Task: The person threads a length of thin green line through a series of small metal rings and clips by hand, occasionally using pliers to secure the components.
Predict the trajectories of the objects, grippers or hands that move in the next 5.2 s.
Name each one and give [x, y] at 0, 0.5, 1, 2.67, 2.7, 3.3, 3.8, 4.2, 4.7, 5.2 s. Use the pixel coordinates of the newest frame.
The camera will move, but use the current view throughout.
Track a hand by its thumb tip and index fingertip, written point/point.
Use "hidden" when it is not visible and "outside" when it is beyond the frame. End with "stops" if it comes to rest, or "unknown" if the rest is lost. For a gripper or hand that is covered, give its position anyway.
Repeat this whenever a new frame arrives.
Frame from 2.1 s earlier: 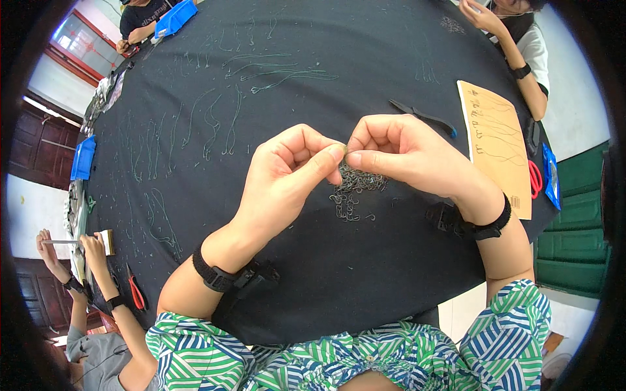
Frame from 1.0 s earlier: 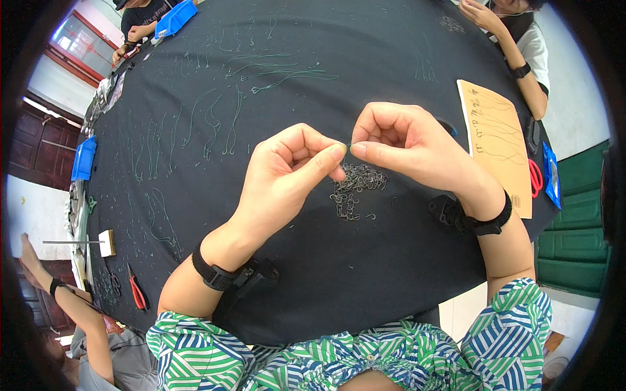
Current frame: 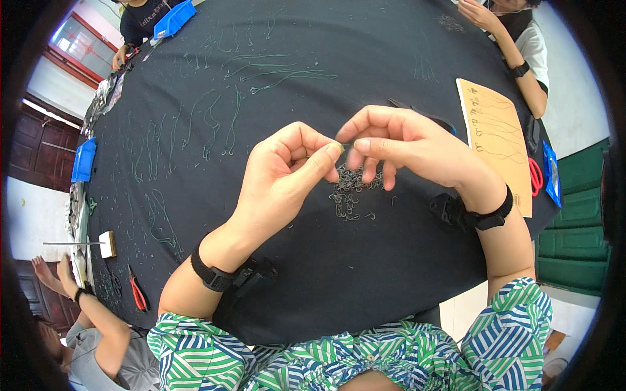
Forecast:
thin green line: [345, 149] [350, 154] [330, 137] [340, 143] [340, 142] [332, 143] [341, 141] [333, 141] [343, 141] [335, 144]
small metal hook: [342, 147] [348, 152] [326, 131] [341, 148] [341, 148] [330, 135] [341, 145] [331, 134] [341, 144] [333, 135]
left hand: [336, 150]/[334, 150] [344, 159]/[339, 163] [320, 132]/[312, 139] [330, 154]/[319, 160] [331, 154]/[320, 161] [321, 139]/[316, 145] [329, 150]/[320, 156] [322, 142]/[317, 146] [330, 150]/[322, 153] [323, 144]/[322, 145]
right hand: [359, 146]/[343, 140] [340, 158]/[340, 163] [348, 157]/[354, 153] [356, 144]/[357, 133] [354, 141]/[355, 131] [342, 164]/[351, 167] [352, 135]/[353, 135] [342, 158]/[351, 162] [349, 132]/[351, 133] [349, 163]/[355, 159]

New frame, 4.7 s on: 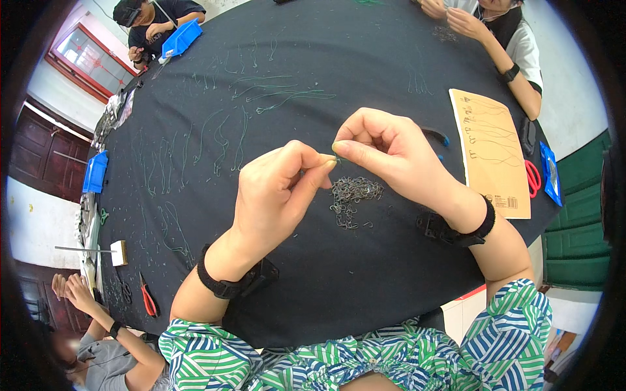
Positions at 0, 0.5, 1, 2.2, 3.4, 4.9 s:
right hand: [341, 148]/[344, 149] [342, 177]/[347, 173] [339, 149]/[343, 152] [343, 152]/[350, 146] [336, 159]/[341, 164] [337, 149]/[341, 149]

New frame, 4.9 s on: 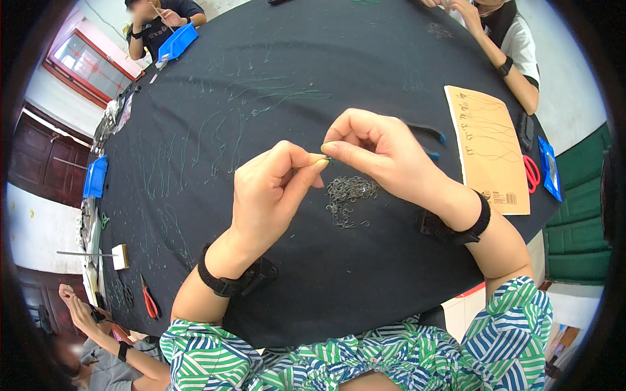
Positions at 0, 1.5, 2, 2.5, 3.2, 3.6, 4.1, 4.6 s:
blue-handled black pliers: [417, 129] [417, 129] [405, 130] [348, 122] [343, 142] [389, 104] [470, 66] [416, 123]
thin green line: [327, 156] [288, 154] [289, 137] [291, 132] [293, 134] [313, 105] [354, 83] [369, 139]
small metal hook: [327, 158] [282, 134] [286, 133] [288, 129] [290, 132] [283, 124] [277, 123] [278, 130]
left hand: [318, 163]/[312, 167] [270, 135]/[275, 139] [279, 135]/[282, 138] [282, 133]/[283, 133] [286, 137]/[284, 136] [278, 128]/[275, 134] [273, 128]/[269, 132] [271, 133]/[268, 135]
right hand: [331, 150]/[335, 149] [348, 180]/[339, 172] [414, 139]/[422, 129] [381, 151]/[394, 130] [373, 170]/[384, 153] [407, 123]/[421, 114] [473, 74]/[485, 76] [424, 135]/[432, 127]

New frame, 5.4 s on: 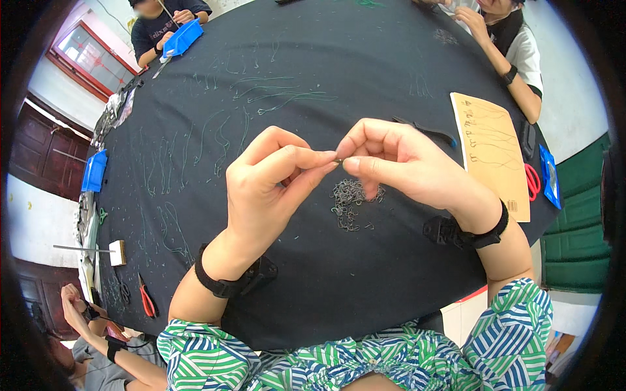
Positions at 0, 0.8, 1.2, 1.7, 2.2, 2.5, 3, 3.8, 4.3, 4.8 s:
thin green line: [340, 161] [340, 163] [342, 163] [343, 161] [378, 106] [398, 110] [443, 132] [416, 111] [363, 142] [365, 140]
small metal hook: [337, 160] [339, 162] [339, 161] [338, 160] [332, 150] [358, 153] [408, 160] [371, 137] [360, 143] [363, 142]
left hand: [325, 165]/[327, 156] [331, 169]/[325, 170] [327, 166]/[327, 162] [328, 167]/[324, 168] [326, 151]/[324, 153] [350, 152]/[350, 153] [398, 157]/[401, 159] [366, 143]/[366, 142] [345, 152]/[350, 145] [345, 151]/[348, 142]
right hand: [347, 165]/[339, 165] [351, 166]/[354, 169] [350, 164]/[352, 169] [355, 162]/[359, 168] [416, 83]/[419, 90] [446, 78]/[460, 99] [490, 44]/[476, 70] [459, 59]/[464, 55] [374, 148]/[377, 138] [376, 145]/[379, 142]

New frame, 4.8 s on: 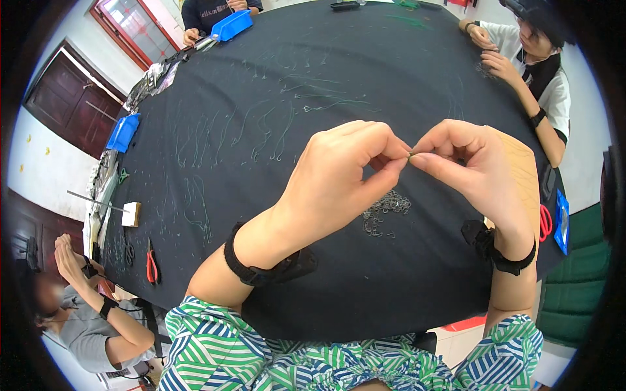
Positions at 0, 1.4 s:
thin green line: [411, 154] [407, 142]
small metal hook: [409, 155] [392, 140]
left hand: [391, 161]/[396, 153] [382, 140]/[376, 124]
right hand: [420, 161]/[422, 159] [444, 141]/[444, 131]

